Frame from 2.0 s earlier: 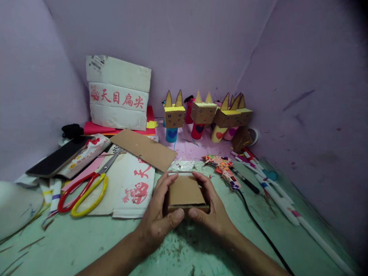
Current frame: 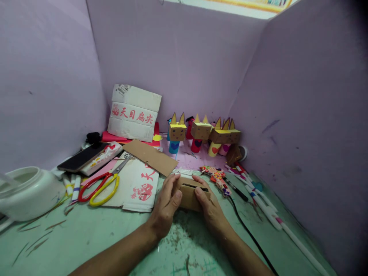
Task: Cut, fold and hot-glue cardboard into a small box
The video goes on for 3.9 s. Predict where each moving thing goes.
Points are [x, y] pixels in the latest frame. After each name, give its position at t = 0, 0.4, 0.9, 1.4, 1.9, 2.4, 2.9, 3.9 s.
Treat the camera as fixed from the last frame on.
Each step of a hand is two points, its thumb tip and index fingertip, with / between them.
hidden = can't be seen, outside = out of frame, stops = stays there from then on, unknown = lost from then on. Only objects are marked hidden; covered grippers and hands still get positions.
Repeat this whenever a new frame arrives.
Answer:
creased white-and-brown cardboard strip: [189, 199] [187, 198] [190, 196] [186, 195] [188, 197] [185, 200] [180, 191] [172, 188]
folded cardboard strip with red print: [190, 182] [188, 182] [189, 180] [188, 179] [189, 181] [187, 186] [191, 181] [175, 169]
left hand: [179, 188]/[179, 176] [177, 183]/[179, 175] [185, 190]/[185, 176] [178, 179]/[182, 173] [182, 190]/[182, 178] [185, 190]/[181, 181] [180, 179]/[178, 175] [163, 171]/[172, 171]
right hand: [195, 187]/[192, 178] [195, 185]/[191, 178] [198, 184]/[192, 179] [197, 184]/[191, 179] [199, 184]/[192, 180] [190, 191]/[189, 182] [206, 184]/[189, 172] [206, 190]/[195, 174]

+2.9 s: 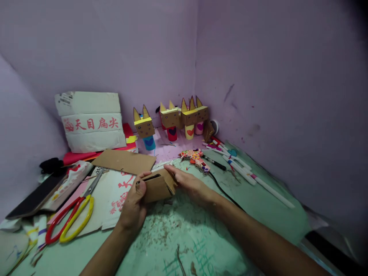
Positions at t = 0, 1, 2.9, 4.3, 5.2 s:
creased white-and-brown cardboard strip: [155, 190] [151, 188] [160, 204] [156, 196] [161, 189]
folded cardboard strip with red print: [163, 176] [148, 168] [154, 186] [120, 181] [111, 184]
left hand: [149, 179]/[150, 175] [135, 176]/[146, 171] [159, 206]/[146, 171] [106, 181]/[113, 188] [150, 195]/[141, 176]
right hand: [175, 174]/[161, 167] [174, 181]/[162, 168] unknown

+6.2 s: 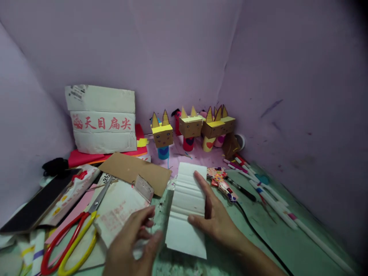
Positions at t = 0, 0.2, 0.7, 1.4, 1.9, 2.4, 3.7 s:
creased white-and-brown cardboard strip: [187, 209] [181, 211] [176, 209] [187, 214] [188, 217] [187, 215] [203, 200]
scissors with red and yellow handles: [79, 230] [79, 230] [79, 230] [79, 230] [79, 230] [79, 230] [116, 253]
left hand: [153, 228]/[151, 211] [188, 249]/[171, 204] [181, 258]/[186, 209] [177, 229]/[183, 227] [130, 235]/[133, 225] [38, 275]/[46, 256] [143, 243]/[145, 222]
right hand: [188, 218]/[192, 173] [194, 243]/[182, 188] [196, 215]/[194, 198] [183, 235]/[174, 217] [182, 230]/[177, 199] [184, 223]/[180, 196] [201, 202]/[201, 178]

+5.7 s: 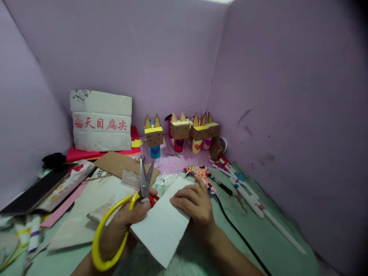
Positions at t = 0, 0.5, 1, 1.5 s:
creased white-and-brown cardboard strip: [165, 219] [165, 202] [164, 202] [167, 204]
scissors with red and yellow handles: [135, 207] [146, 209] [146, 208] [141, 204]
left hand: [154, 201]/[156, 195] [156, 210]/[157, 197] [155, 210]/[157, 198] [161, 204]/[152, 191]
right hand: [176, 203]/[167, 207] [189, 188]/[184, 185] [190, 188]/[185, 185] [184, 184]/[175, 186]

